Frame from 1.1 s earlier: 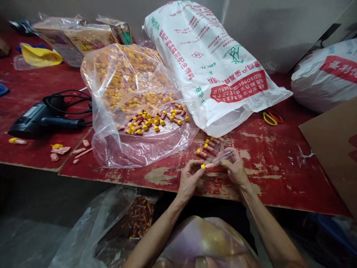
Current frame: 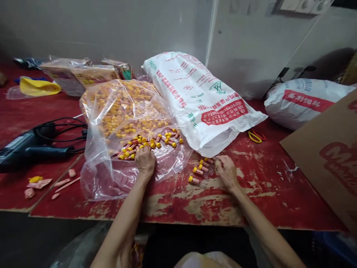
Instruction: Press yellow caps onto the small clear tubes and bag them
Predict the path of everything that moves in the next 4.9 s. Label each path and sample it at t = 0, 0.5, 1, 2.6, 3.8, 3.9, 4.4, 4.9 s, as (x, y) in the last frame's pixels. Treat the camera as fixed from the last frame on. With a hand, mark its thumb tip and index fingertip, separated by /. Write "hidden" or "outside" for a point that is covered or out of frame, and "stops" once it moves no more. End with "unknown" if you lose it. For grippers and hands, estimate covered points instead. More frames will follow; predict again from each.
yellow-capped small tube: hidden (175, 176) (197, 181) (193, 181) stops
yellow-capped small tube: hidden hidden hidden (174, 181) (196, 193) (191, 195) (187, 190) (187, 190)
left hand: (150, 151)/(149, 149) (177, 178)/(174, 174) (196, 183)/(195, 177) (175, 186)/(171, 184) (191, 194)/(193, 188) (188, 197)/(191, 190) (143, 153)/(139, 151) (161, 187)/(158, 184)
right hand: (217, 160)/(213, 157) (209, 146)/(208, 143) (204, 184)/(196, 177) (217, 136)/(216, 133) (202, 198)/(193, 189) (197, 201)/(188, 190) (200, 193)/(194, 180) (211, 136)/(210, 132)

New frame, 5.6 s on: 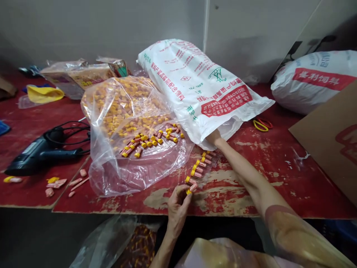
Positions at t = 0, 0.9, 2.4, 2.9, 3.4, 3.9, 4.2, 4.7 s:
yellow-capped small tube: (196, 174) (196, 174) (196, 174) (196, 174) (196, 174) (196, 174) (196, 174) (194, 181)
yellow-capped small tube: (191, 180) (191, 180) (191, 180) (191, 180) (188, 186) (230, 184) (215, 188) (184, 200)
yellow-capped small tube: (192, 189) (191, 186) (249, 188) (237, 185) (170, 204) (183, 204) (188, 205) (178, 205)
left hand: (192, 193)/(190, 188) (191, 190)/(188, 184) (178, 192)/(176, 184) (177, 191)/(174, 185) (169, 200)/(171, 193) (187, 197)/(186, 190) (195, 196)/(196, 190) (184, 197)/(185, 190)
right hand: (205, 133)/(203, 128) (224, 146)/(225, 143) (250, 187)/(257, 191) (235, 187)/(238, 191) (190, 192)/(189, 185) (233, 181)/(236, 187) (216, 187)/(217, 190) (198, 182)/(198, 179)

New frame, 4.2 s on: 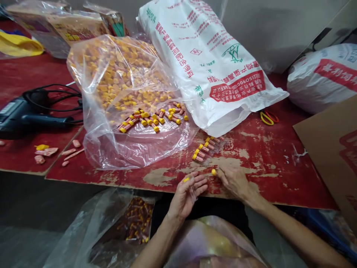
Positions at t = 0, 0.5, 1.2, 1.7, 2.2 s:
yellow-capped small tube: (198, 158) (195, 165) (197, 160) (183, 175) (188, 177)
yellow-capped small tube: (215, 173) (186, 181) (190, 175) hidden hidden
yellow-capped small tube: (189, 185) (179, 185) (184, 178) (175, 180) (179, 180)
left hand: (197, 178)/(197, 173) (185, 178)/(185, 172) (192, 171)/(190, 166) (184, 174)/(183, 171) (187, 177)/(187, 171)
right hand: (217, 172)/(217, 175) (198, 165)/(199, 163) (232, 164)/(234, 169) (196, 165)/(194, 159) (232, 162)/(238, 169)

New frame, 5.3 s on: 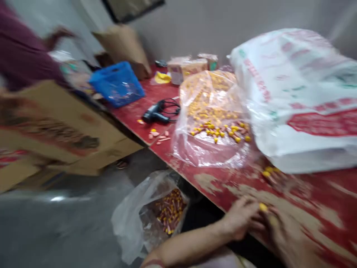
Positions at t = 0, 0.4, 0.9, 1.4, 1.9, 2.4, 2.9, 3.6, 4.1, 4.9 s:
yellow-capped small tube: hidden (270, 175) (298, 216) (252, 201) (243, 199) (245, 201) (248, 202) hidden hidden hidden
yellow-capped small tube: hidden hidden hidden hidden (275, 173) (287, 199) (267, 199) (254, 202) (251, 199) (242, 195)
yellow-capped small tube: hidden hidden hidden hidden hidden hidden hidden (290, 197) (291, 209) (250, 200)
left hand: (264, 208)/(258, 205) (250, 195)/(246, 194) (259, 209)/(251, 199) (252, 196)/(251, 191) (248, 196)/(247, 191) (252, 197)/(250, 192) (261, 202)/(256, 196) (257, 201)/(253, 194) (254, 196)/(254, 192) (243, 193)/(246, 191)

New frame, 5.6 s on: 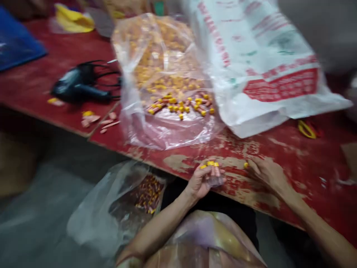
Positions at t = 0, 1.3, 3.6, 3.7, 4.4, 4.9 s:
yellow-capped small tube: hidden hidden hidden hidden (212, 144) (219, 159)
left hand: (214, 168)/(214, 159) (140, 173)/(140, 168) (181, 113)/(180, 110) (181, 114)/(181, 110) (214, 146)/(208, 143) (220, 161)/(220, 157)
right hand: (248, 163)/(250, 170) (187, 173)/(183, 175) unknown

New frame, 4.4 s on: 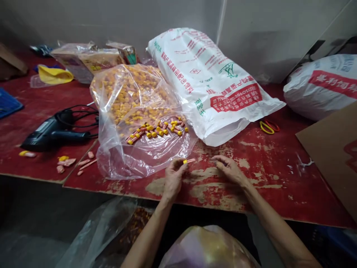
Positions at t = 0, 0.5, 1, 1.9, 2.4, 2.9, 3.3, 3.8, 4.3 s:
yellow-capped small tube: (189, 162) (198, 174) (202, 172) (211, 161) (211, 161) (211, 161) (211, 161) (211, 161) hidden
yellow-capped small tube: hidden hidden hidden (170, 151) (186, 166) (204, 182) (206, 170) stops
left hand: (187, 164)/(183, 162) (195, 177)/(196, 172) (197, 176)/(200, 169) (168, 152)/(171, 151) (184, 170)/(181, 167) (201, 187)/(203, 179) (180, 156)/(182, 152) (158, 142)/(162, 140) (161, 150)/(162, 151)
right hand: (215, 163)/(211, 160) (202, 179)/(197, 175) (203, 175)/(200, 172) (221, 126)/(221, 121) (218, 154)/(214, 153) (208, 188)/(203, 183) (209, 175)/(207, 171) (213, 127)/(211, 122) (217, 133)/(218, 132)

